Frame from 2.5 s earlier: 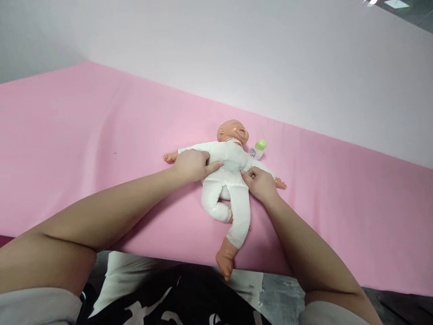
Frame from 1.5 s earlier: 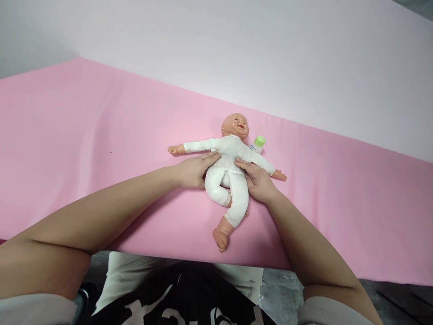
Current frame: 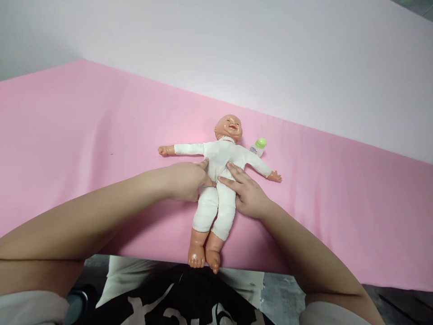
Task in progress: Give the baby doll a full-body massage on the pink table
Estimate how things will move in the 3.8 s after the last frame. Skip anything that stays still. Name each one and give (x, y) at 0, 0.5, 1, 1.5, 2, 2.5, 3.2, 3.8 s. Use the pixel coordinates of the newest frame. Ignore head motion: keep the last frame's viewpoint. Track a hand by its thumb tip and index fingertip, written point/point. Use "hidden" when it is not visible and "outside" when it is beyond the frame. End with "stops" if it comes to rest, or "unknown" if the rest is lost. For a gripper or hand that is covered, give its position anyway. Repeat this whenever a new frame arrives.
left hand: (202, 195)/(214, 185) (202, 193)/(211, 181) (189, 179)/(208, 178) (208, 155)/(210, 149) (206, 145)/(209, 133) unknown
right hand: (234, 194)/(217, 179) (230, 193)/(216, 180) (237, 188)/(224, 177) (225, 199)/(225, 167) (232, 165)/(234, 148) unknown

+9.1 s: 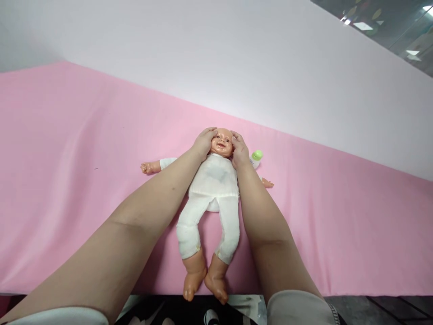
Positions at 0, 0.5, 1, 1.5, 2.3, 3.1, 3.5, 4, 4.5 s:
left hand: (218, 132)/(218, 129) (222, 135)/(218, 131) (215, 131)/(218, 129) (209, 141)/(211, 139) (218, 146)/(217, 140) (211, 139)/(212, 135) (220, 149)/(213, 137) (217, 147)/(213, 135) (211, 137)/(212, 135)
right hand: (230, 137)/(230, 133) (225, 136)/(230, 133) (233, 135)/(229, 132) (231, 144)/(231, 142) (219, 146)/(232, 136) (231, 143)/(232, 137) (218, 149)/(232, 137) (222, 147)/(232, 137) (227, 144)/(231, 138)

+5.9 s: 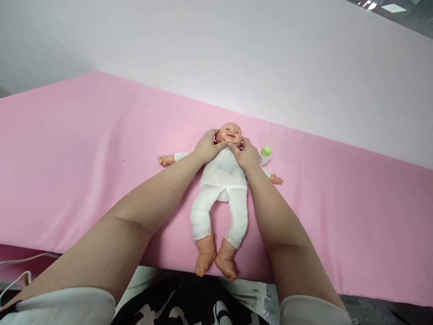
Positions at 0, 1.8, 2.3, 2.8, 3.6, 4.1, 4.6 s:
right hand: (229, 144)/(237, 139) (239, 137)/(238, 136) (228, 144)/(238, 139) (237, 140)/(237, 137) (232, 143)/(236, 142) (251, 150)/(249, 144) (257, 159)/(260, 144)

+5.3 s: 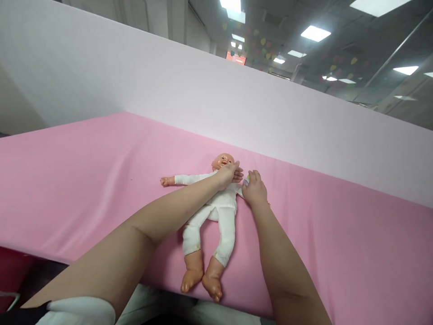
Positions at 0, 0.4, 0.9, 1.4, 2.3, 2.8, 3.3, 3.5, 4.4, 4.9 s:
left hand: (239, 161)/(243, 171) (223, 157)/(232, 166) (208, 145)/(225, 154) (216, 150)/(230, 159) (216, 152)/(231, 161) (213, 152)/(229, 158) (212, 152)/(227, 160) (210, 151)/(223, 158) (215, 175)/(215, 179) (214, 177)/(215, 180)
right hand: (246, 184)/(249, 172) (225, 180)/(227, 165) (197, 200)/(204, 171) (203, 196)/(216, 167) (201, 194)/(216, 167) (188, 210)/(206, 171) (199, 200)/(213, 172) (197, 205)/(208, 178) (204, 222)/(199, 206) (212, 210)/(211, 191)

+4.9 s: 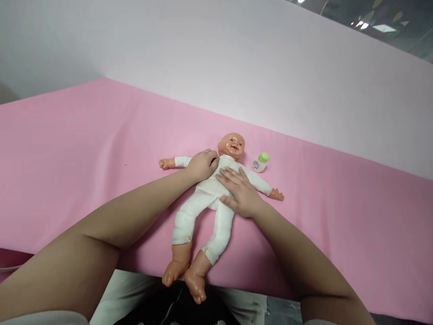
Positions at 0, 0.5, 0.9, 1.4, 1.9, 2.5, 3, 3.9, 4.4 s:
left hand: (219, 159)/(219, 163) (223, 172)/(227, 172) (241, 214)/(249, 207) (216, 161)/(222, 160) (215, 161)/(220, 161) (216, 161)/(221, 161) (242, 230)/(251, 227) (213, 160)/(217, 160) (217, 162)/(220, 162)
right hand: (218, 199)/(215, 177) (248, 178)/(240, 165) (246, 179)/(239, 166) (247, 176)/(239, 164) (206, 225)/(196, 210) (242, 173)/(237, 164) (249, 177)/(242, 170) (236, 180)/(229, 171) (216, 201)/(213, 180)

